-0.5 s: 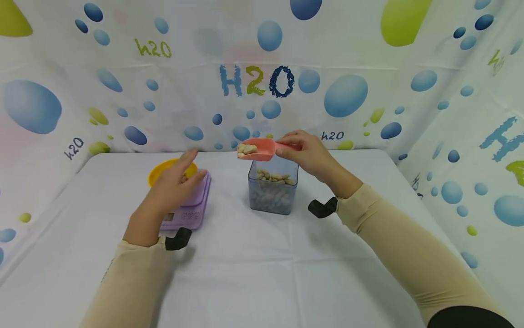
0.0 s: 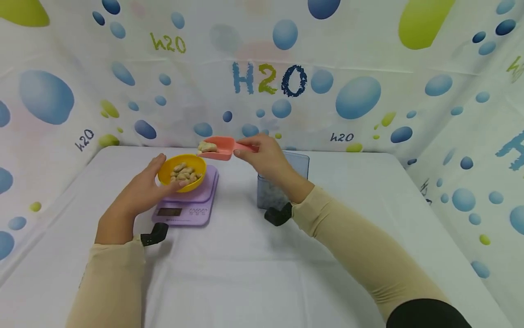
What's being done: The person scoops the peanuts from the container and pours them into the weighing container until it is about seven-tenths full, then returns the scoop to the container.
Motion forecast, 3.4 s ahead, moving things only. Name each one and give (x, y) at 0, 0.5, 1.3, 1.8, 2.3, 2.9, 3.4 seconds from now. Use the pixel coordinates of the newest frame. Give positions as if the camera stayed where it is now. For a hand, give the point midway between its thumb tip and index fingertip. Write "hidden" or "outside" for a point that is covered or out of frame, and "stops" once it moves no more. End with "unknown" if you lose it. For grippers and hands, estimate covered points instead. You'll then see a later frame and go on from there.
pink plastic scoop: (220, 148) (208, 152) (200, 160) (235, 152) (289, 160) (278, 176) (278, 177)
scoopful of peanuts: (208, 147) (198, 152) hidden hidden hidden hidden hidden
right hand: (229, 147) (213, 151) (204, 157) (240, 152) (297, 159) (281, 173) (282, 170)

